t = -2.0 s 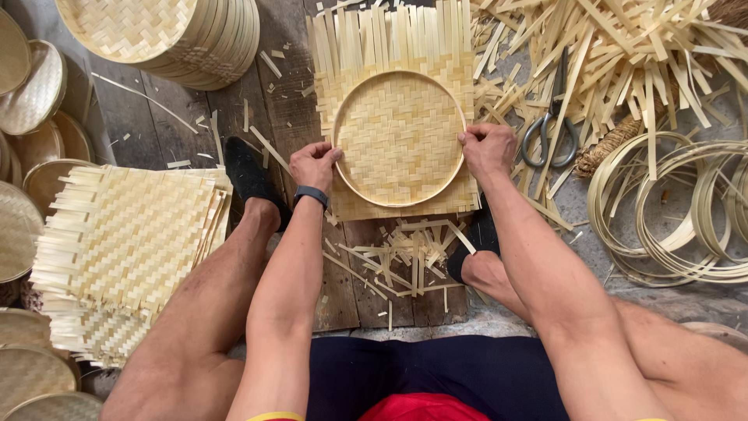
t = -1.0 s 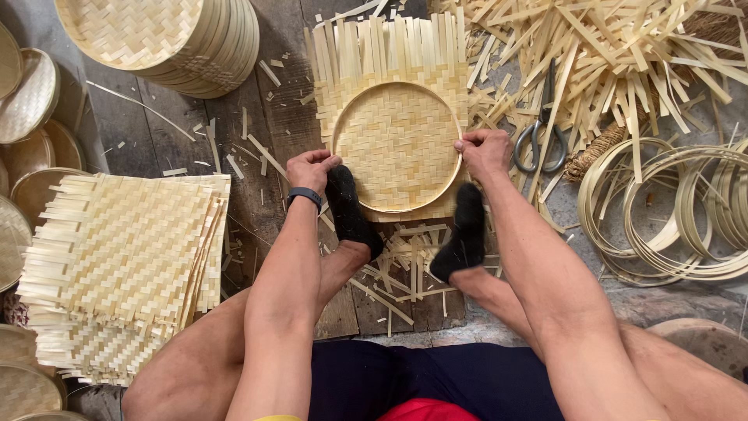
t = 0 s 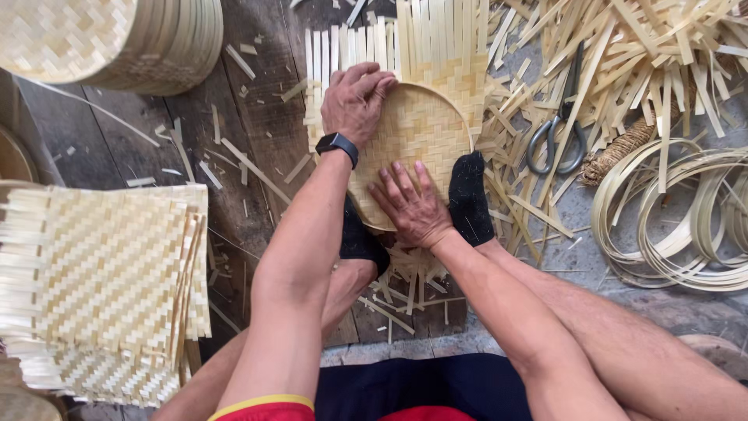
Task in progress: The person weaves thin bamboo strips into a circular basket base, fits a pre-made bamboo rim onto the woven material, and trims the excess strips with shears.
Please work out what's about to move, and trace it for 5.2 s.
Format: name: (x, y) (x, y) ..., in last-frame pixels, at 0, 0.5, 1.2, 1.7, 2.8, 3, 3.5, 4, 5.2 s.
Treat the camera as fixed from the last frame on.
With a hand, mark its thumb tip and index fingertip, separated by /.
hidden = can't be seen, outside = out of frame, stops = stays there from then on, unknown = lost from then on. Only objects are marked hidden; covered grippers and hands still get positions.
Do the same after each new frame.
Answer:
round bamboo rim: (407, 158) (409, 155) (398, 162) (396, 163) (395, 163) (379, 136) (377, 148) (392, 157) (399, 169)
woven bamboo mat: (404, 146) (405, 145) (398, 160) (396, 161) (395, 160) (379, 136) (377, 147) (392, 151) (396, 166)
metal shears: (562, 119) (562, 119) (562, 119) (562, 119) (562, 119) (562, 119) (562, 119) (562, 119) (545, 152)
left hand: (389, 82)/(387, 76) (391, 82)/(386, 77) (391, 77)/(383, 95) (390, 77)/(377, 95) (311, 99)/(325, 122) (266, 117)/(277, 120) (297, 151)/(308, 162) (268, 173)/(294, 162) (432, 199)/(411, 131)
right hand: (386, 210)/(369, 181) (364, 213)/(360, 185) (410, 82)/(420, 105) (443, 81)/(437, 115) (401, 83)/(404, 70) (558, 68)/(568, 63) (482, 195)/(485, 181) (501, 158)/(495, 159) (528, 187)/(546, 173)

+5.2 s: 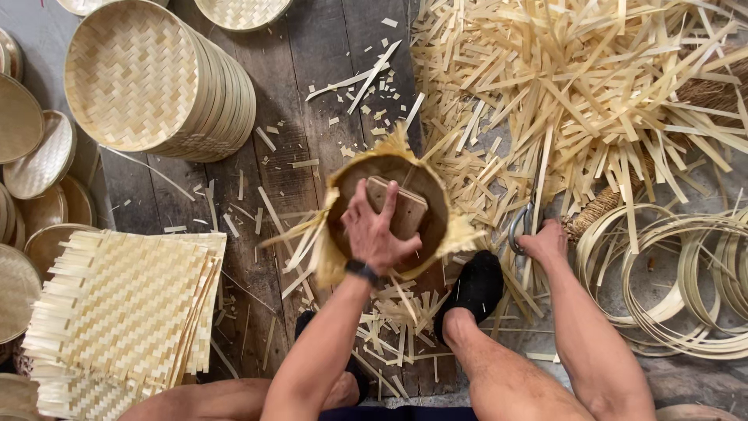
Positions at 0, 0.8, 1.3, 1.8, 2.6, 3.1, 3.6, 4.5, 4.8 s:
round bamboo rim: (388, 216) (398, 218) (398, 222) (398, 224) (400, 225) (395, 229) stops
round wooden mold: (392, 213) (401, 215) (402, 220) (400, 224) (403, 223) (397, 229) stops
metal shears: (532, 210) (467, 214) (475, 212) (478, 209) (457, 198) (462, 205) (460, 197) (451, 201) (472, 214)
left hand: (416, 243)/(390, 183) (426, 241)/(394, 177) (415, 253)/(404, 182) (398, 268)/(421, 200) (425, 252)/(399, 187) (404, 267)/(413, 196) (394, 270)/(416, 206) (408, 260)/(402, 194) (399, 266)/(416, 207)
right hand: (522, 243)/(540, 232) (476, 225)/(497, 224) (483, 204)/(503, 211) (487, 211)/(510, 207) (485, 197)/(492, 197) (480, 195)/(493, 203) (474, 194)/(487, 199) (469, 203)/(480, 194) (486, 216)/(495, 205)

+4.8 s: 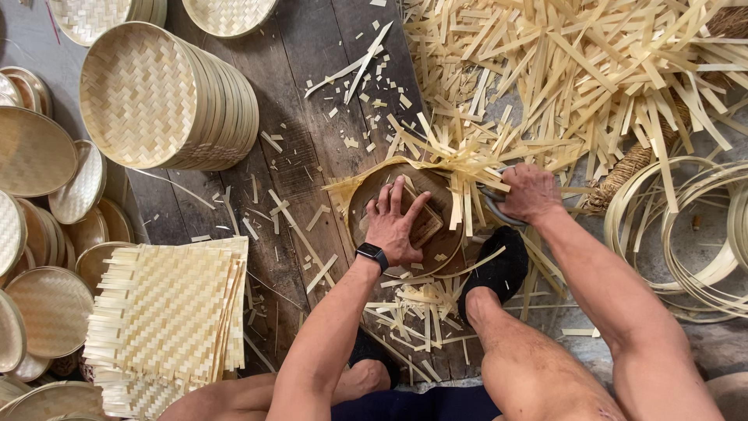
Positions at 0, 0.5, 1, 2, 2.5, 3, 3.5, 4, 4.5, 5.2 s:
metal shears: (491, 193) (503, 192) (527, 173) (466, 182) (469, 174) (466, 180) (460, 180) (457, 178) (525, 158) (504, 169)
left hand: (417, 254)/(427, 192) (410, 256)/(435, 197) (436, 222)/(377, 183) (437, 238)/(419, 180) (430, 250)/(429, 192) (445, 237)/(388, 183) (433, 252)/(404, 179) (422, 266)/(420, 189) (432, 239)/(392, 167) (444, 215)/(381, 170)
right hand: (504, 194)/(513, 180) (514, 186)/(516, 185) (528, 192)/(556, 201) (490, 185)/(506, 180) (483, 188)/(510, 174) (485, 187)/(507, 180) (481, 186)/(501, 175) (490, 183)/(491, 173) (517, 176)/(543, 179) (508, 180)/(534, 191)

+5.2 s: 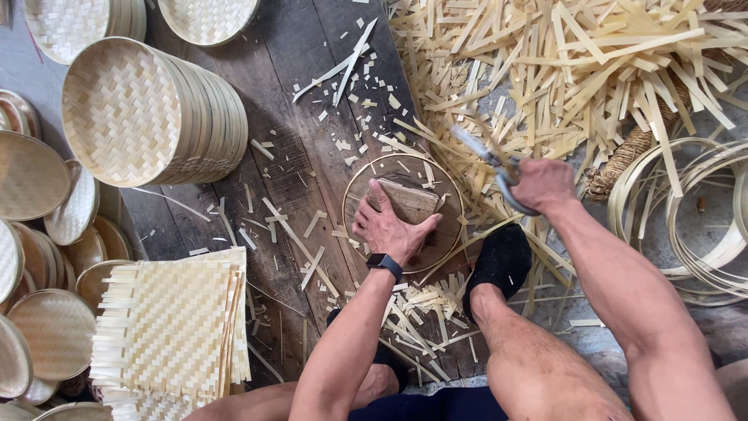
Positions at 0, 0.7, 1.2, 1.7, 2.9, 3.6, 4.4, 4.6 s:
round bamboo rim: (403, 213) (414, 217) (415, 217) (412, 227) (381, 212) (393, 205) (352, 214) (370, 211)
woven bamboo mat: hidden hidden hidden hidden hidden (390, 205) (352, 214) (370, 211)
round wooden mold: (403, 210) (411, 221) (411, 219) (408, 224) (391, 204) (429, 192) (374, 208) (374, 208)
metal shears: (497, 166) (533, 148) stops
left hand: (437, 218)/(369, 177) (403, 160)/(393, 155) (356, 182)/(353, 181) (354, 198)/(351, 198) (340, 224)/(344, 225) (370, 229)/(364, 195) (282, 187)/(295, 184) (309, 173)/(316, 169)
right hand: (502, 176)/(529, 186) (456, 191)/(460, 189) (463, 205)/(465, 204) (462, 205)/(466, 209) (421, 241)/(455, 163) (441, 211)/(433, 191) (464, 218)/(449, 213) (470, 234)/(471, 229)

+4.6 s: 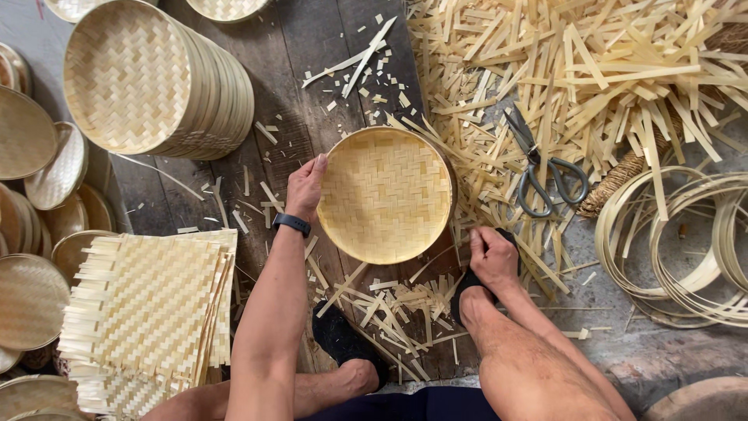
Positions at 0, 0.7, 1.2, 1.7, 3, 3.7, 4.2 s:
round bamboo rim: (383, 195) (414, 159) (118, 67) (117, 78) (145, 91) stops
woven bamboo mat: (383, 195) (414, 159) (118, 67) (117, 78) (145, 91) stops
woven bamboo mat: (143, 304) (143, 304) (143, 304) (143, 304) (144, 311) (141, 308) (114, 326)
left hand: (323, 157)/(329, 155) (385, 229)/(399, 213) (158, 126)/(164, 113) (153, 139)/(162, 128) (219, 308)/(193, 315) (197, 309)/(193, 305) (144, 314)/(143, 310)

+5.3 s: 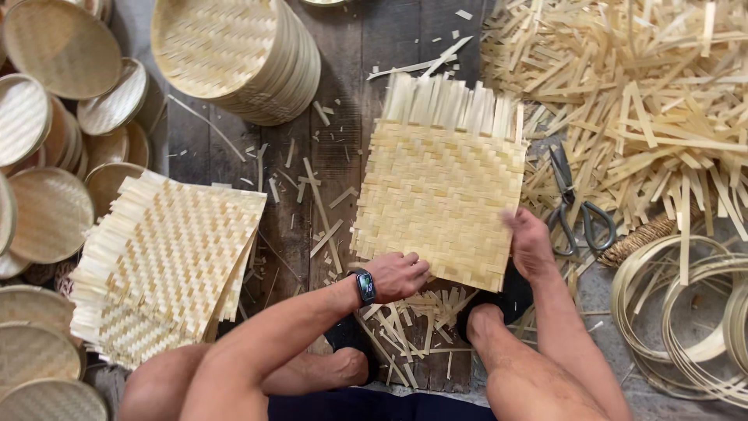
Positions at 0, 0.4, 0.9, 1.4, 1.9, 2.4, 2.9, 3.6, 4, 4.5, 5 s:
woven bamboo mat: (442, 187) (446, 175) (450, 169) (457, 180) stops
thin bamboo hoop: hidden hidden outside outside outside outside outside (486, 141) (510, 312) (505, 328) (474, 214)
left hand: (415, 282)/(422, 273) (382, 195)/(375, 191) (382, 197)/(375, 193) (359, 181)/(339, 171) (330, 161)/(312, 154) (440, 192)/(438, 172) (461, 211)/(461, 191) (462, 233)/(469, 214) (425, 265)/(448, 270) (432, 218)/(436, 269) (340, 175)/(361, 190)
right hand: (506, 213)/(498, 210) (495, 209)/(501, 204) (499, 207)/(507, 203) (684, 319)/(715, 321) (710, 337)/(717, 338) outside outside (468, 277)/(490, 225) (472, 278)/(478, 263) (449, 270)/(446, 261) (654, 199)/(595, 203)

